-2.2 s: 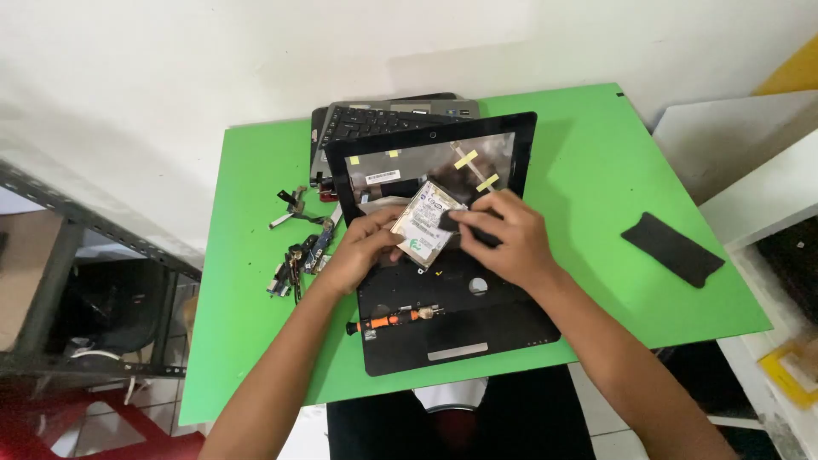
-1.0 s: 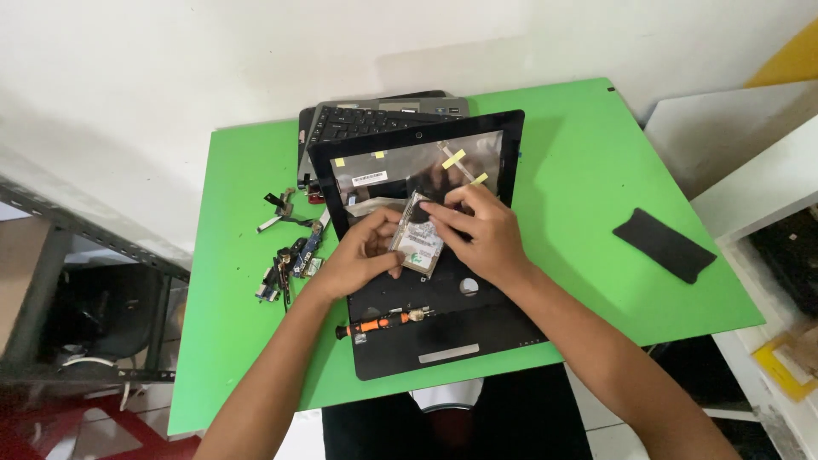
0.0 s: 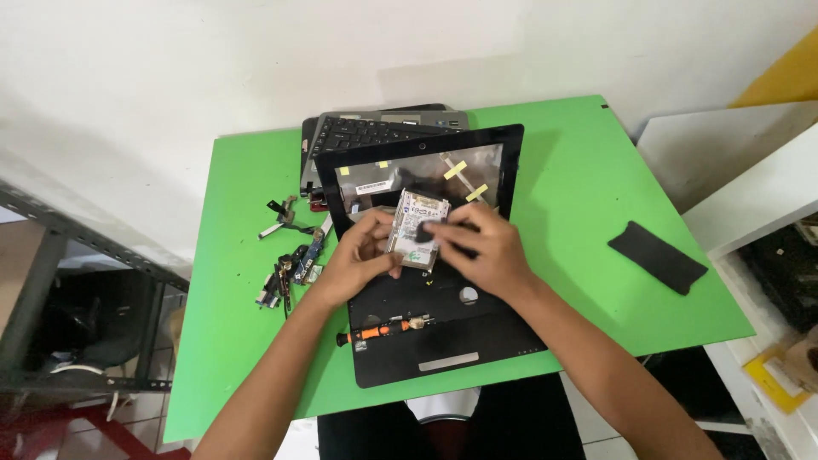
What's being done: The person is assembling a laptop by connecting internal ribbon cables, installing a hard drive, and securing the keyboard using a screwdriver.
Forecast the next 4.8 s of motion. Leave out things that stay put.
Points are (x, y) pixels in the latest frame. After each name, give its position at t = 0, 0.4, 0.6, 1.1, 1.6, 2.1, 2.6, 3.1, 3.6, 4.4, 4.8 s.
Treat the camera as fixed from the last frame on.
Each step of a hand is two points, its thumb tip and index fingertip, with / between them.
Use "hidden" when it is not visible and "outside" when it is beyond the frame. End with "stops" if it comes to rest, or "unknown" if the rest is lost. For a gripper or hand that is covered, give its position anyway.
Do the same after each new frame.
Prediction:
silver laptop hard drive in metal caddy: (417, 230) (421, 241) (417, 247) (418, 249) (413, 245) (405, 242) (416, 249) stops
small black cleaning brush: (437, 235) (474, 223) (464, 231) (443, 250) (452, 233) (473, 255) (450, 246) (454, 238) (454, 244) (446, 245) (464, 236)
left hand: (400, 259)/(404, 230) (416, 271)/(414, 235) (423, 264)/(414, 236) (421, 261)/(414, 245) (419, 253)/(419, 236) (411, 243)/(395, 234) (423, 257)/(413, 253) (418, 255)/(406, 251) (420, 252)/(403, 248) (414, 246)/(410, 244) (418, 256)/(393, 212)
right hand: (438, 236)/(430, 228) (462, 217)/(455, 198) (454, 227)/(447, 211) (442, 248)/(430, 239) (450, 232)/(441, 215) (455, 231)/(448, 218) (441, 246)/(434, 229) (444, 238)/(439, 217) (444, 235)/(433, 214) (434, 240)/(429, 220) (446, 228)/(441, 216)

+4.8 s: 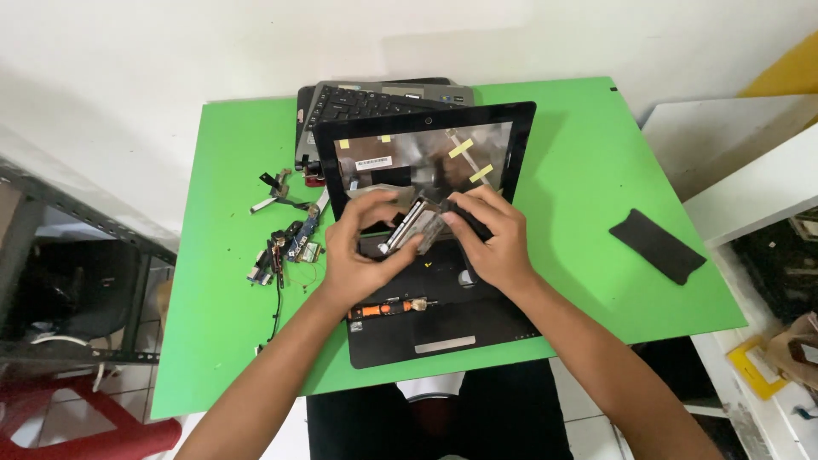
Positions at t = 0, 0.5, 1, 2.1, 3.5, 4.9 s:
silver laptop hard drive in metal caddy: (414, 227) (421, 220) (427, 220) (423, 221) (431, 211) (422, 225)
small black cleaning brush: (468, 218) (476, 226) (453, 245) (464, 222) stops
left hand: (420, 238)/(395, 190) (424, 237)/(421, 224) (429, 239)/(422, 226) (426, 236)/(420, 226) (421, 233)/(427, 214) (423, 240)/(425, 226)
right hand: (449, 209)/(444, 197) (452, 217)/(465, 213) (431, 236)/(430, 229) (448, 210)/(444, 205) (439, 228)/(433, 222) (442, 214)/(441, 207)

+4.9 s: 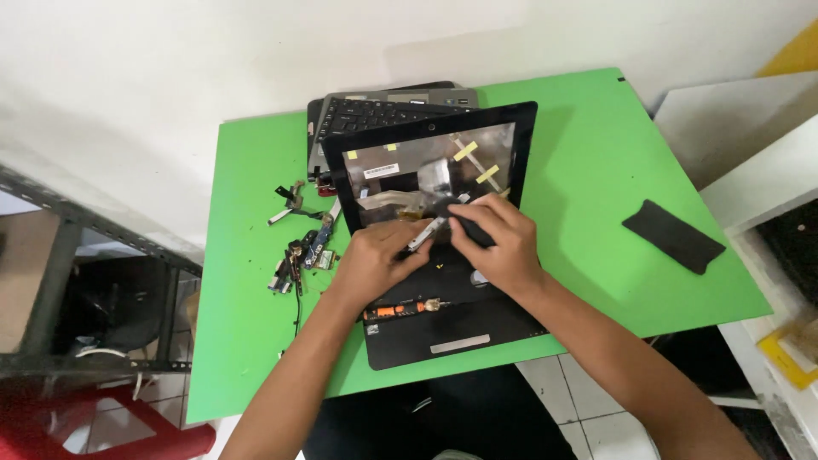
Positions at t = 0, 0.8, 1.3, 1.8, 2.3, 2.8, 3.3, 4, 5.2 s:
small black cleaning brush: (467, 222) (448, 250) (482, 218) (483, 231) (488, 222) (459, 247) (473, 236) (450, 252) (489, 215)
left hand: (433, 242)/(434, 228) (426, 260)/(414, 238) (427, 240)/(419, 233) (423, 238)/(416, 234) (430, 239)/(422, 237) (421, 257)/(424, 230) (426, 260)/(435, 239) stops
right hand: (450, 216)/(448, 209) (433, 245)/(427, 237) (465, 216)/(467, 204) (467, 221)/(463, 213) (474, 213)/(472, 205) (445, 240)/(436, 230) (450, 232)/(449, 219) (439, 244)/(434, 239) (470, 211)/(471, 195)

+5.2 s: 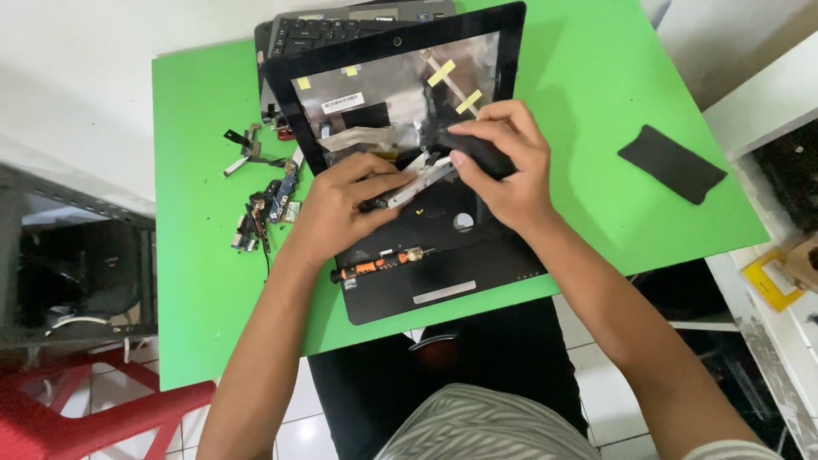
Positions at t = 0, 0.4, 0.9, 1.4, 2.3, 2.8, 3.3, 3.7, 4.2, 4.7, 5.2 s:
silver laptop hard drive in metal caddy: (415, 181) (400, 184) (400, 187) (404, 186) (406, 205) (413, 197) (397, 178) (395, 171) (401, 175) (401, 170) (414, 181)
small black cleaning brush: (476, 151) (447, 180) (417, 194) (419, 195) (453, 185) (460, 170) (418, 194) (406, 192) (414, 178) (415, 187) (424, 181)
left hand: (408, 200)/(413, 179) (402, 190)/(402, 179) (365, 190)/(392, 154) (367, 184)/(387, 165) (352, 162)/(402, 159) (390, 180)/(380, 171) (361, 155)/(361, 164) (354, 155)/(355, 158) (365, 159)/(363, 164) (365, 155)/(362, 160) (390, 171)/(384, 171)
right hand: (454, 147)/(453, 127) (433, 175)/(421, 158) (417, 195)/(406, 178) (415, 204)/(401, 192) (442, 187)/(424, 190) (464, 167)/(441, 157) (416, 217)/(398, 190) (405, 219)/(390, 194) (423, 190)/(394, 185) (413, 195)/(394, 196) (431, 176)/(409, 178)

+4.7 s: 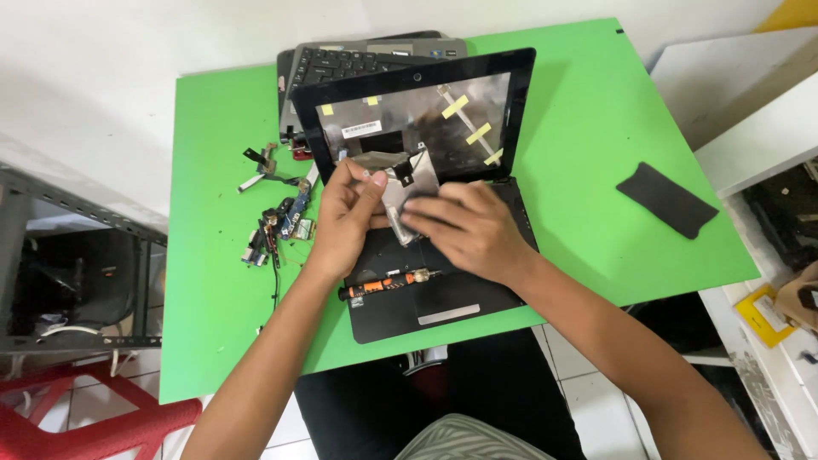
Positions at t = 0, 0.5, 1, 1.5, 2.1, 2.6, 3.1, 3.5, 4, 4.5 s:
silver laptop hard drive in metal caddy: (409, 193) (423, 204) (433, 219) (432, 209) (422, 196) (426, 200) (426, 202) (416, 187) (403, 181) (395, 181)
small black cleaning brush: (424, 210) (434, 204) (465, 188) (445, 203) (430, 212) (434, 208) (436, 207) (436, 209) (436, 210) (451, 216)
left hand: (376, 177)/(372, 182) (400, 193)/(394, 193) (423, 216)/(415, 200) (416, 214)/(405, 201) (396, 194)/(387, 187) (404, 200)/(396, 191) (405, 199)/(397, 190) (396, 189)/(386, 180) (376, 182)/(369, 175) (360, 174)/(355, 167)
right hand: (421, 217)/(404, 217) (440, 200)/(420, 201) (454, 187)/(447, 187) (444, 197)/(436, 191) (427, 214)/(422, 215) (430, 210)/(425, 211) (430, 210)/(422, 209) (428, 209)/(425, 206) (432, 208)/(428, 208) (431, 202)/(424, 203)

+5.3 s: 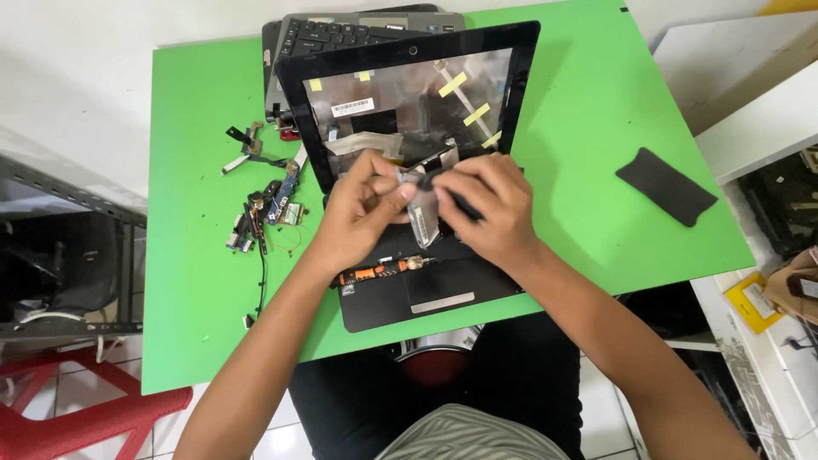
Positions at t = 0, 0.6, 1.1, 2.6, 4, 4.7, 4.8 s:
silver laptop hard drive in metal caddy: (427, 194) (410, 170) (413, 180) (405, 180) (407, 173) (440, 187) (443, 190)
small black cleaning brush: (451, 197) (439, 205) (437, 210) (431, 204) (458, 171) (479, 151) (480, 153)
left hand: (410, 192)/(401, 182) (369, 170)/(367, 171) (381, 177)/(377, 173) (371, 168)/(367, 166) (382, 168)/(386, 150) (264, 143)/(256, 161) (277, 177)/(254, 164)
right hand: (439, 185)/(436, 185) (422, 201)/(418, 207) (422, 206)/(420, 213) (417, 207)/(415, 210) (445, 168)/(445, 140) (473, 153)/(461, 142) (478, 151)/(468, 142)

